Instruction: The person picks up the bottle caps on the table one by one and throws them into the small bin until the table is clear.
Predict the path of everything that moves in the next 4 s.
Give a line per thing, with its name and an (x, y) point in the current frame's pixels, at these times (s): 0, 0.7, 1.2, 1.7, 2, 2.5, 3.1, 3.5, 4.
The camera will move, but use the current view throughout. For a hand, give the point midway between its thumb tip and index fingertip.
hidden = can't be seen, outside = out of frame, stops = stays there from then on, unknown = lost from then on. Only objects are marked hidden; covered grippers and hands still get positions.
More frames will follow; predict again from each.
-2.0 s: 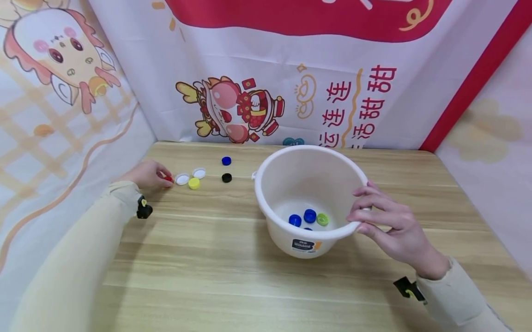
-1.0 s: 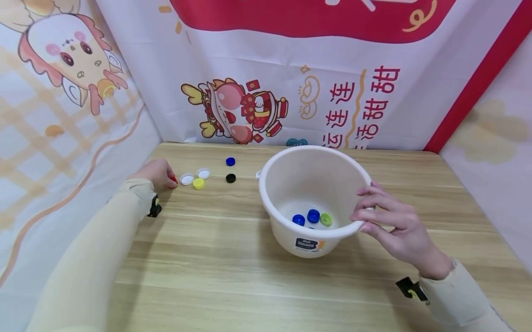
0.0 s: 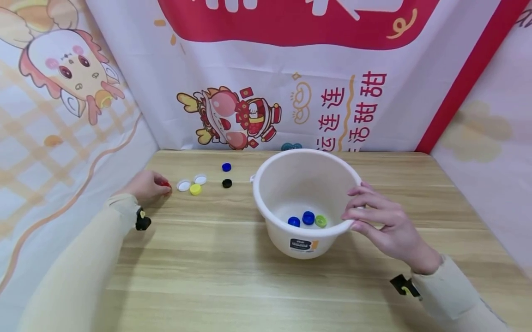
red bottle cap: (167, 185) (177, 146) (213, 151) (255, 157) (274, 153) (290, 154) (294, 156) hidden hidden
left hand: (167, 188) (182, 149) (215, 155) (257, 162) (277, 159) (293, 159) (297, 163) (292, 162) (259, 158)

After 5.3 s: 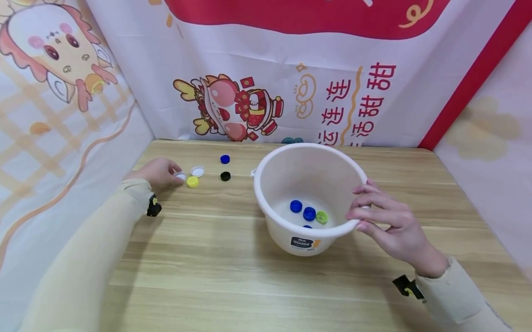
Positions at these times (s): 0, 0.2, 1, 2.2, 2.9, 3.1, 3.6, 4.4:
white bottle cap: (180, 176) (181, 176) (181, 177) (186, 150) (248, 158) (263, 156) (289, 154) (295, 181)
left hand: (180, 177) (179, 177) (179, 178) (187, 152) (248, 162) (264, 160) (289, 158) (297, 161)

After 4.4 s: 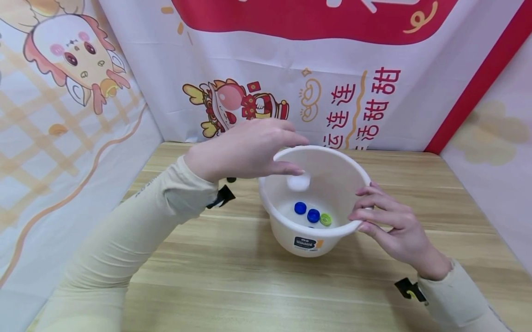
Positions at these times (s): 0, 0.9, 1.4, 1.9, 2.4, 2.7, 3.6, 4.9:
white bottle cap: (298, 182) (300, 220) stops
yellow bottle cap: (199, 183) (199, 183) (199, 183) (199, 183) (202, 180) (201, 181) (211, 164) (283, 126)
left hand: (300, 162) (243, 157) (202, 165) (194, 180) (195, 187) (195, 186) (210, 169) (282, 134)

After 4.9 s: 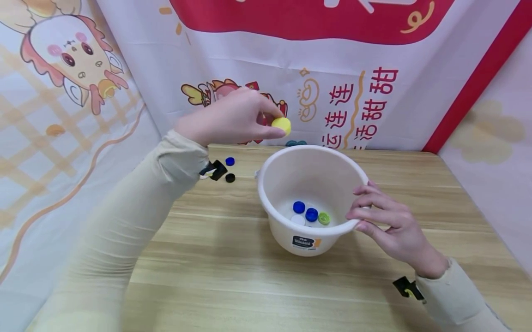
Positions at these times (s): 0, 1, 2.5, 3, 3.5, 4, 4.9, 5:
yellow bottle cap: (281, 126) (318, 138) (282, 211) stops
left hand: (280, 134) (316, 146) (227, 163) (206, 168) (204, 171) (205, 175) stops

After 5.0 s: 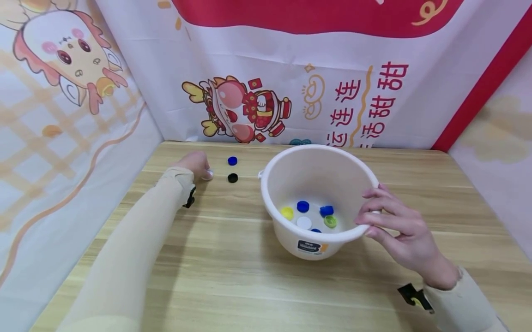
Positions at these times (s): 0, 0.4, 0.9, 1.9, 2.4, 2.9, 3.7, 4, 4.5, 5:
white bottle cap: (209, 174) (210, 173) (209, 175) (269, 161) (295, 161) (303, 162) hidden hidden hidden hidden
left hand: (204, 177) (205, 179) (206, 176) (271, 163) (295, 165) (304, 166) (247, 152) (233, 168) (231, 184) (233, 185)
right hand: (356, 227) (356, 228) (353, 234) (365, 235) stops

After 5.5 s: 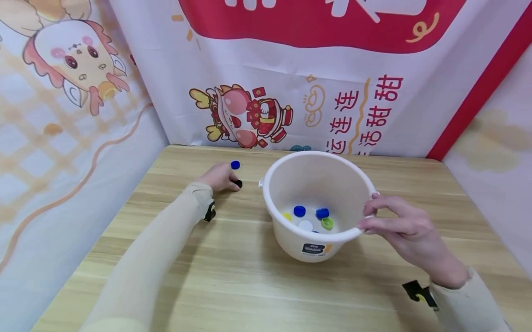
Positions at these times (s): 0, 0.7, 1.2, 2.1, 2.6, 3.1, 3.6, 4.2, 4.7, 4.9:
black bottle cap: (238, 184) (244, 164) (272, 139) (323, 154) hidden hidden hidden hidden hidden hidden
blue bottle cap: (235, 165) (235, 165) (235, 165) (235, 165) (235, 165) (235, 165) (235, 165) (235, 164) (235, 159) (236, 153)
left hand: (236, 188) (242, 165) (270, 141) (320, 158) (309, 161) (263, 137) (236, 155) (236, 165) (235, 161) (237, 155)

